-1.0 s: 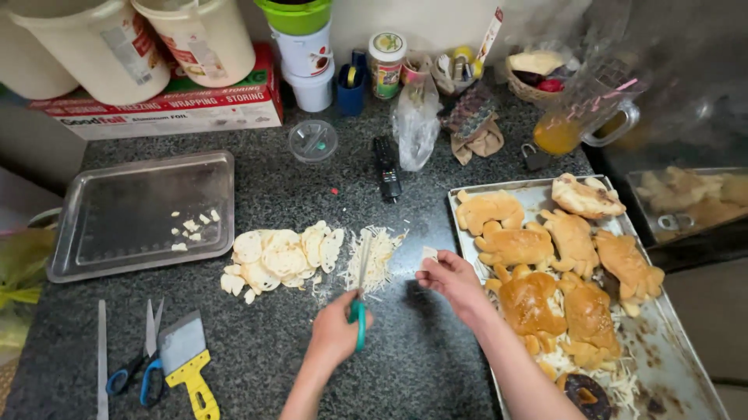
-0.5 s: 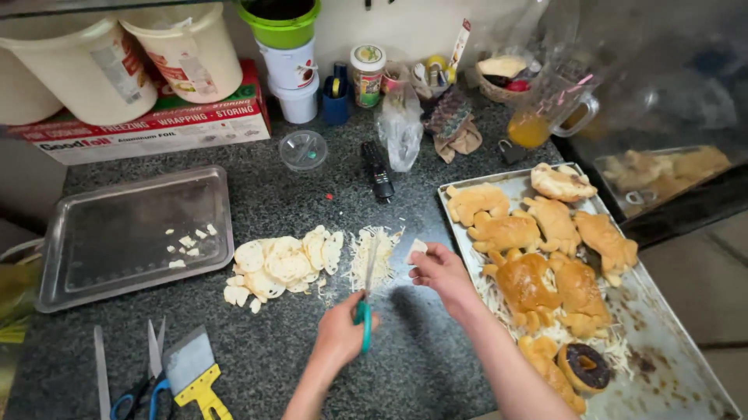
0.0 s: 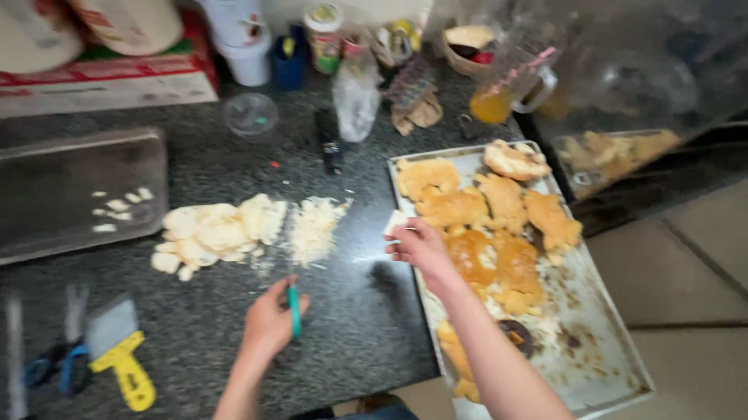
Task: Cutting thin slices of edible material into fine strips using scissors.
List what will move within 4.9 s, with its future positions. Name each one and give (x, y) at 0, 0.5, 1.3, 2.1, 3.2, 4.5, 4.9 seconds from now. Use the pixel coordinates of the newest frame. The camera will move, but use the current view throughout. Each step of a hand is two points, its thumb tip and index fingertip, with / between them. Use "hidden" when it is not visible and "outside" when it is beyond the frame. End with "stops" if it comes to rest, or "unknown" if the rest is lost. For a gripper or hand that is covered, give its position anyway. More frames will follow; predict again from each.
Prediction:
teal-handled scissors: (292, 283) (316, 276) (322, 261) stops
small white food slice: (396, 223) (371, 223) (346, 220) stops
left hand: (305, 305)/(292, 282) (326, 297)/(314, 274) (329, 283)/(321, 264) (332, 287)/(328, 283) (327, 287)/(320, 269) (327, 287)/(326, 275) (328, 284)/(326, 278)
right hand: (398, 232)/(397, 226) (372, 230)/(370, 235) (339, 225)/(341, 227) (341, 226)/(343, 229) (337, 226)/(341, 226) (338, 225)/(340, 226) (336, 230)/(340, 231)

